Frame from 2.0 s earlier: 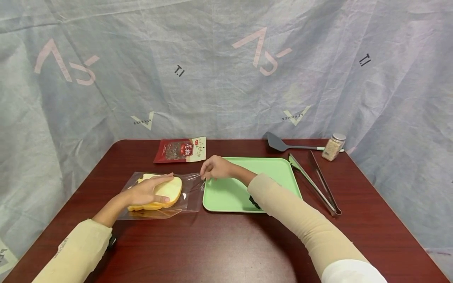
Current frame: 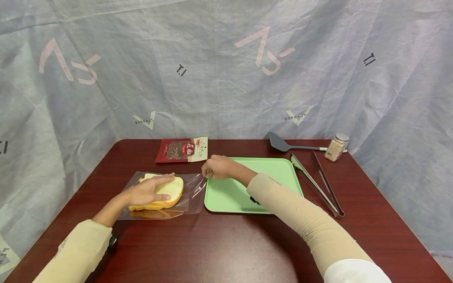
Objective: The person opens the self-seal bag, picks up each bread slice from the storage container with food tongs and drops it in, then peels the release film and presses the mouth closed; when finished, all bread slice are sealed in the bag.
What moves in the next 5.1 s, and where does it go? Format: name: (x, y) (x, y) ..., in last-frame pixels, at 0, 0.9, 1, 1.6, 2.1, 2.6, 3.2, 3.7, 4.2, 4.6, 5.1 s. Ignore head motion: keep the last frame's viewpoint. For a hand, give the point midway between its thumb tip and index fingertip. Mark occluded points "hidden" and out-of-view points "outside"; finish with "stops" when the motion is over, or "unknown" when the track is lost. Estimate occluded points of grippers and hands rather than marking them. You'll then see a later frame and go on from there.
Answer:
thin clear release film strip: (202, 189) (202, 192) (202, 192) (204, 181) (223, 199) (285, 206) (324, 184) (364, 215) (351, 206) (344, 201) (344, 200)
left hand: (176, 188) (177, 188) (177, 189) (176, 188) (176, 188) (177, 188) (176, 189) (176, 189) (175, 190) (176, 188) (179, 171)
right hand: (209, 177) (211, 175) (211, 174) (221, 173) (245, 194) (300, 195) (352, 180) (408, 199) (374, 186) (344, 174) (318, 158)

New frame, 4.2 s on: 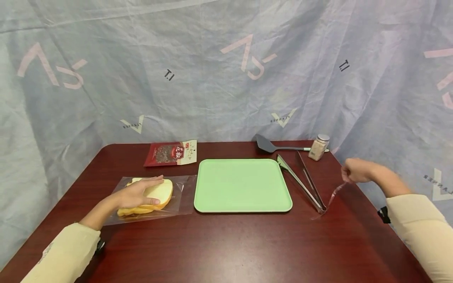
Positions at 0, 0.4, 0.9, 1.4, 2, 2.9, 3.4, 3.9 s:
clear self-seal bag with bread slices: (151, 198) (151, 198) (151, 198) (151, 198) (154, 198) (154, 197) (152, 196) (166, 188)
thin clear release film strip: (331, 199) (325, 195) (323, 192) stops
left hand: (165, 191) (165, 190) (168, 173) (174, 166) (180, 174) (176, 176) (169, 164) (170, 151)
right hand: (352, 181) (326, 172) (301, 157) (241, 171) (191, 213) (175, 227) (194, 207) (213, 187)

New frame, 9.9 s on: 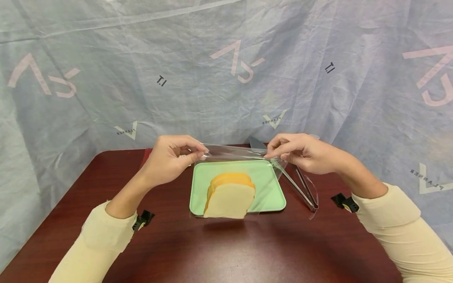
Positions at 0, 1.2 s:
clear self-seal bag with bread slices: (231, 186) (221, 180)
left hand: (207, 155) (184, 150)
right hand: (277, 159) (266, 146)

